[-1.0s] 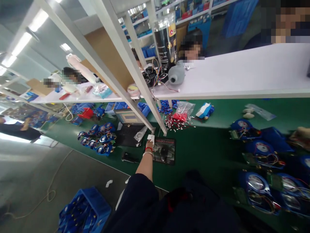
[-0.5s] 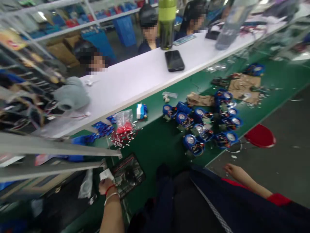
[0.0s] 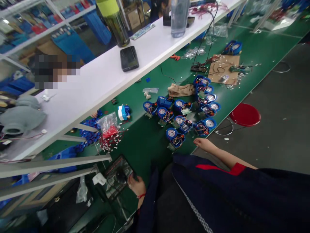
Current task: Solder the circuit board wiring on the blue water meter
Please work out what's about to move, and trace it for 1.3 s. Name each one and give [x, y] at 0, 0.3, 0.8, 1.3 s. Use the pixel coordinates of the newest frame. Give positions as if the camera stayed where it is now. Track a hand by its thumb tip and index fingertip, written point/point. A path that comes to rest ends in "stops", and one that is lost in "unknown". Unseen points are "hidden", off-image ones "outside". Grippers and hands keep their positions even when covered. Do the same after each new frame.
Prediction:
right hand: [197, 142]/[195, 144] [203, 142]/[200, 142] [196, 135]/[190, 131] [199, 134]/[198, 135]

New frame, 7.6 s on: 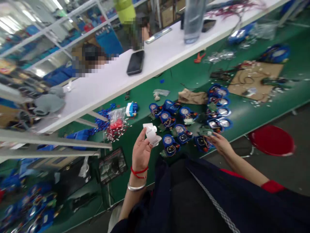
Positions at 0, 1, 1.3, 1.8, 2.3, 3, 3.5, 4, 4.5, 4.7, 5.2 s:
white barcode label strip: [152, 134] [186, 128] [186, 128] [187, 129] [187, 129] [183, 127] [184, 125] [189, 128] [183, 128] [181, 128] [179, 128]
small green circuit board: hidden [214, 132] [213, 132] [213, 132] [212, 132] [211, 132] [208, 130] hidden hidden hidden hidden
left hand: [148, 139]/[146, 129] [181, 130]/[180, 122] [182, 130]/[180, 123] [182, 130]/[181, 122] [182, 129]/[180, 122] [180, 129]/[177, 121] [179, 128]/[175, 117] [184, 127]/[181, 116] [169, 125]/[166, 114] [165, 126]/[162, 115] [155, 124]/[154, 115]

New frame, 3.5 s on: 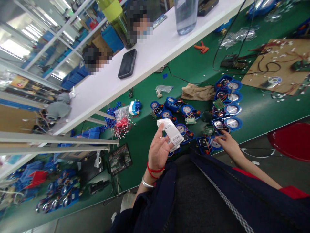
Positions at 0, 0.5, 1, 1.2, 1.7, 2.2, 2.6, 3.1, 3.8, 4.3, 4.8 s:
white barcode label strip: [172, 133] [178, 136] [172, 136] [170, 136] [167, 136] [166, 136] [166, 136] [169, 137] [194, 142] [181, 135] [178, 137]
left hand: [165, 137]/[164, 124] [169, 137]/[169, 124] [155, 134]/[154, 122] [151, 134]/[150, 122] [142, 133]/[142, 122] [137, 133]/[137, 124] [137, 133]/[137, 124] [140, 134]/[139, 126] [171, 138]/[171, 131] [178, 125]/[179, 123] [172, 127]/[172, 126]
right hand: [216, 138]/[221, 130] [190, 149]/[185, 145] [193, 148]/[193, 148] [194, 147]/[193, 148] [195, 146]/[192, 147] [196, 143]/[196, 145] [196, 142]/[196, 144] [197, 141]/[197, 143] [197, 131]/[195, 133] [201, 111]/[192, 109] [186, 143]/[186, 146]

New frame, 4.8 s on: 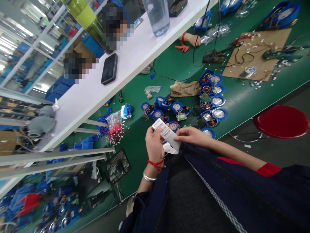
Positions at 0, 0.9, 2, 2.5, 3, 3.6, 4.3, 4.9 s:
white barcode label strip: [167, 135] [161, 132] stops
right hand: [175, 140]/[176, 142] [205, 125]/[200, 123] [202, 128]/[197, 126] [204, 128]/[199, 126] stops

